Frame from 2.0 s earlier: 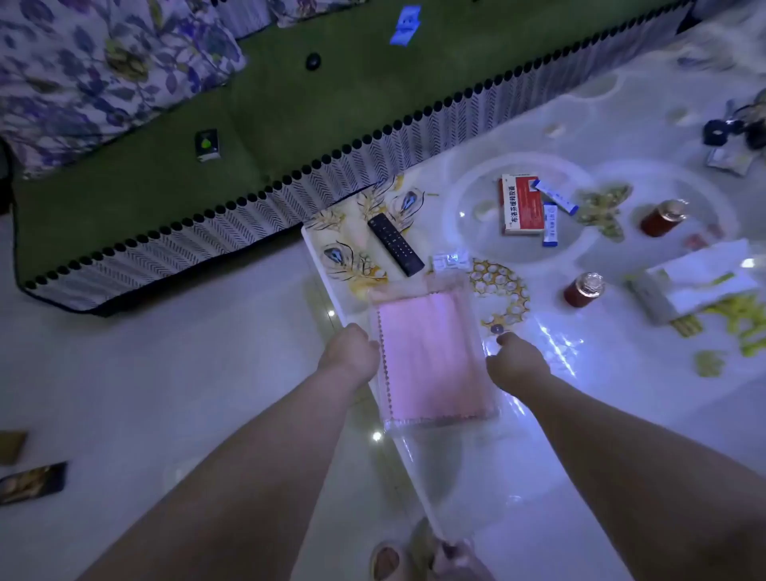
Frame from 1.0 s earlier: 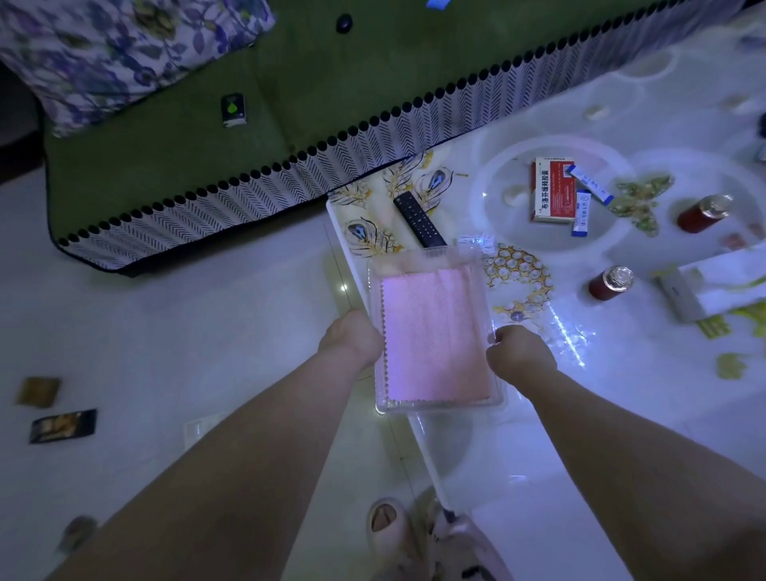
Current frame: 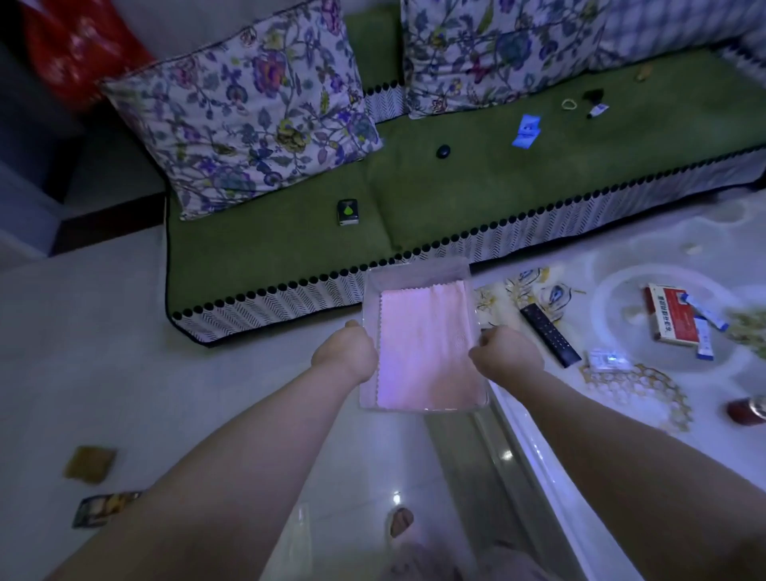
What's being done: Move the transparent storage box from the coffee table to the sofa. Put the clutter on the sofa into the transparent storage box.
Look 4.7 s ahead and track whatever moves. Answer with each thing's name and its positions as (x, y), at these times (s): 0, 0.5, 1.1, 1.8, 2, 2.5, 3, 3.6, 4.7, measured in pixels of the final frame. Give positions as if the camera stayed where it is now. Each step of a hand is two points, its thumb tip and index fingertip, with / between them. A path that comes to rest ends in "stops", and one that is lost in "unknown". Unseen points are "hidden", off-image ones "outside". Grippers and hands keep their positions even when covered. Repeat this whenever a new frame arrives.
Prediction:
transparent storage box with pink liner: (423, 335) (399, 251) (408, 158) (394, 140) (396, 145) (390, 169) (391, 177) (389, 177) (366, 133)
black packet with green drop: (347, 211) (347, 211) (347, 211) (347, 211) (347, 211) (347, 211) (349, 208) (352, 211) (358, 156)
left hand: (359, 339)/(350, 333) (339, 264)/(345, 269) (363, 172)/(365, 177) (360, 148)/(362, 152) (361, 151)/(365, 156) (348, 183)/(346, 186) (353, 203)/(336, 202) (345, 203)/(336, 206) (343, 142)/(343, 142)
right hand: (485, 358)/(491, 361) (458, 265)/(457, 262) (455, 167)/(455, 165) (427, 142)/(424, 150) (426, 147)/(424, 153) (416, 170)/(415, 174) (417, 173)/(419, 177) (415, 176)/(418, 179) (396, 139)/(393, 143)

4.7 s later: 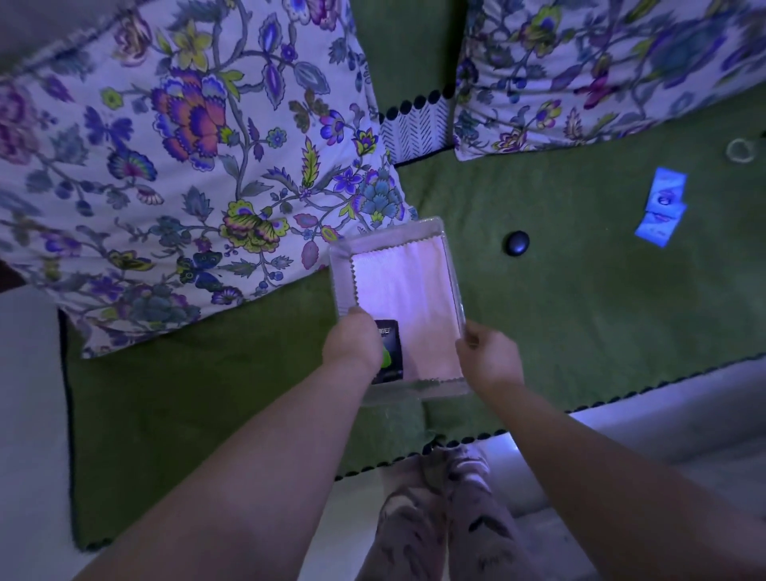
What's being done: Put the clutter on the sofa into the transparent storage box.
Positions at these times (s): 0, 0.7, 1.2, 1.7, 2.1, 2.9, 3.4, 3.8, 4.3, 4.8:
transparent storage box with pink liner: (401, 309) (474, 266) (498, 255) (470, 261) (466, 264) (468, 259) (466, 259) (468, 258) (510, 238) (576, 220)
black packet with green drop: (384, 351) (447, 309) (490, 296) (465, 294) (462, 299) (467, 292) (463, 297) (464, 296) (490, 275) (560, 253)
black oval case: (516, 243) (516, 243) (516, 243) (515, 245) (510, 250) (501, 273) (495, 294) (494, 336) stops
left hand: (355, 336)/(353, 319) (417, 302)/(416, 312) (465, 303)/(459, 307) (449, 301)/(437, 299) (449, 303)/(438, 305) (457, 285)/(439, 296) (451, 306)/(440, 307) (456, 314)/(445, 311) (472, 284)/(462, 279) (542, 262)/(529, 259)
right hand: (468, 343)/(456, 336) (543, 295)/(537, 297) (553, 252)/(542, 252) (533, 247)/(515, 232) (526, 246)/(506, 234) (509, 273)/(494, 253) (514, 279)/(493, 273) (545, 266)/(522, 257) (595, 255)/(580, 248) (674, 236)/(650, 230)

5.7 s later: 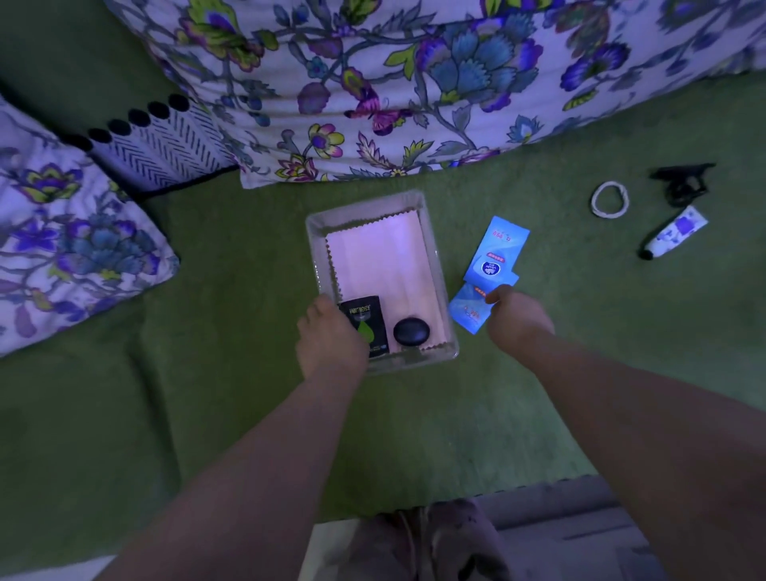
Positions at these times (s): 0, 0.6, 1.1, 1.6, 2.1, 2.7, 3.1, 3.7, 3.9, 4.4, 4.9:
transparent storage box with pink liner: (381, 281) (381, 281) (381, 281) (380, 282) (379, 284) (377, 285) (379, 283) (384, 305) (403, 316) (561, 312) outside
blue wipe packets: (488, 273) (489, 273) (482, 289) (480, 295) (487, 257) (414, 294) (376, 330) stops
left hand: (341, 334)/(326, 307) (394, 289)/(399, 274) (384, 293)/(393, 275) (332, 308)/(319, 282) (321, 321)/(313, 301) (328, 335)/(319, 311) (331, 327)/(321, 313) (330, 349)/(324, 339) (335, 357)/(333, 345) (472, 351)/(465, 329) outside/(747, 250)
right hand: (501, 313)/(489, 294) (493, 257)/(523, 260) (482, 280)/(489, 300) (470, 311)/(498, 312) (480, 272)/(487, 266) (412, 309)/(415, 296) (401, 324)/(397, 312) (459, 342)/(468, 302) (476, 361)/(479, 334) (651, 386)/(649, 348) outside

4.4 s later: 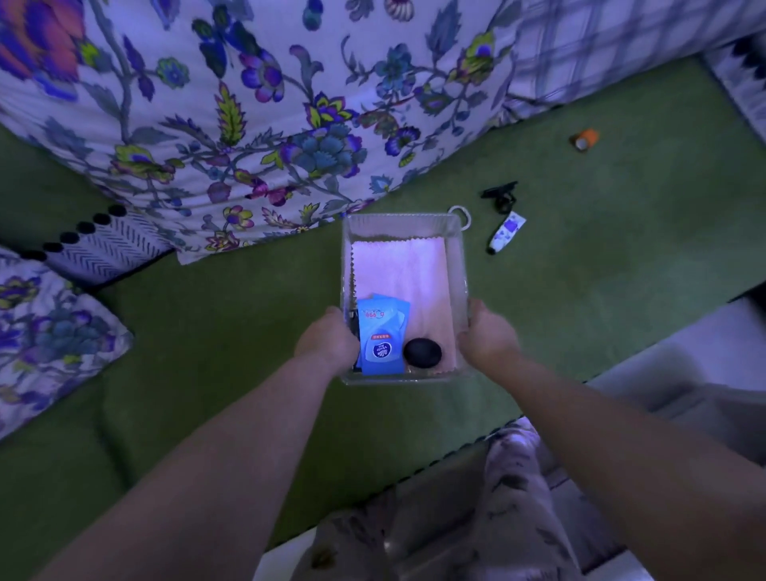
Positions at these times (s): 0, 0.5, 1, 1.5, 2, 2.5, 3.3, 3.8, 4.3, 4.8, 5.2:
transparent storage box with pink liner: (403, 298) (548, 212) (629, 180) (662, 164) (640, 171) (638, 173) (605, 195) (620, 192) stops
orange tape dispenser: (584, 140) (584, 140) (584, 140) (584, 140) (584, 139) (569, 144) (628, 218) stops
left hand: (346, 336)/(342, 323) (504, 244)/(492, 235) (593, 185)/(579, 182) (627, 165)/(615, 166) (597, 135)/(584, 122) (585, 141)/(569, 132) (642, 217)/(633, 206) (583, 191)/(580, 190) (480, 218)/(474, 220) (452, 223)/(451, 223) (467, 211)/(465, 214)
right hand: (470, 332)/(471, 310) (632, 235)/(625, 222) (698, 210)/(699, 205) (720, 194)/(724, 185) (705, 196)/(703, 188) (703, 199)/(701, 189) (672, 221)/(667, 207) (672, 207)/(668, 192) (560, 203)/(544, 204) (525, 208)/(514, 199) (518, 202)/(509, 199)

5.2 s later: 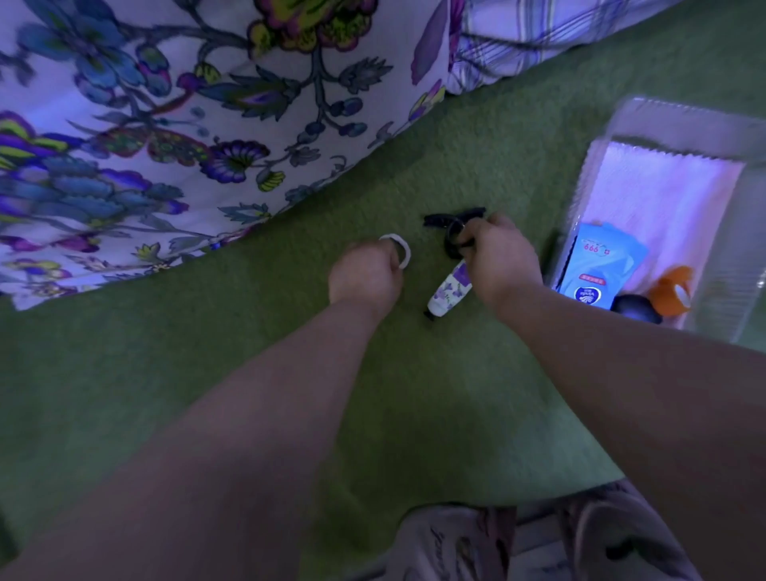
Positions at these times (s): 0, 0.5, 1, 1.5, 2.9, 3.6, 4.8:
transparent storage box with pink liner: (664, 225) (664, 225) (664, 225) (664, 225) (642, 231) (671, 207) outside
white hair tie: (394, 252) (434, 253) (551, 239) (636, 258) outside stops
black hair claw clip: (455, 229) (497, 235) (650, 289) (665, 323) outside stops
small white and purple tube: (450, 289) (450, 289) (450, 289) (450, 289) (464, 278) (602, 226) outside
left hand: (390, 258)/(390, 260) (433, 267)/(428, 271) (547, 259)/(537, 261) (627, 275)/(619, 277) (470, 309)/(441, 279) (677, 283)/(599, 233) unknown
right hand: (476, 245)/(464, 235) (533, 245)/(525, 235) (697, 306)/(675, 289) (722, 346)/(692, 315) (720, 314)/(728, 310) outside unknown

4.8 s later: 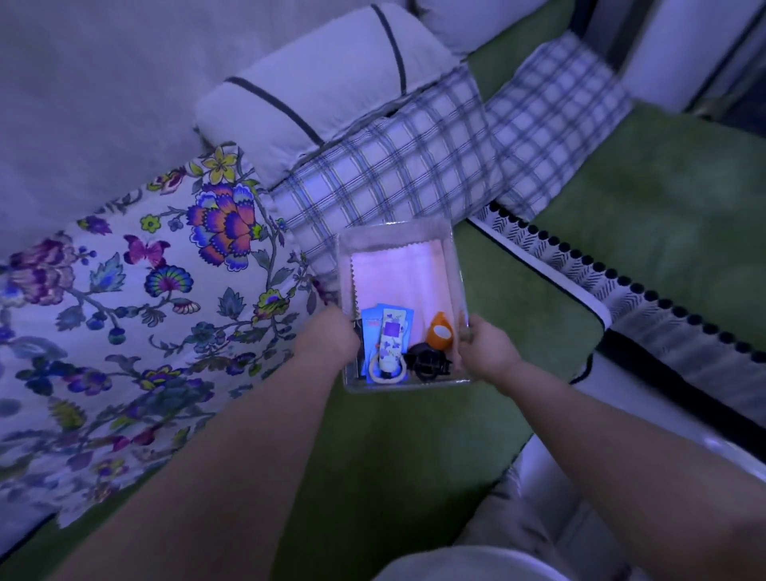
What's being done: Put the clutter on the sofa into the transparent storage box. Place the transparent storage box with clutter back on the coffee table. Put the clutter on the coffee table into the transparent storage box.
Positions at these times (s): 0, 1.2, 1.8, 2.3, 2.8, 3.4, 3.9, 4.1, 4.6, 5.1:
transparent storage box with pink liner: (402, 304) outside outside outside outside outside stops
left hand: (341, 332)/(341, 332) outside outside outside outside outside outside outside outside outside
right hand: (457, 334)/(461, 330) outside outside outside outside outside outside outside outside outside

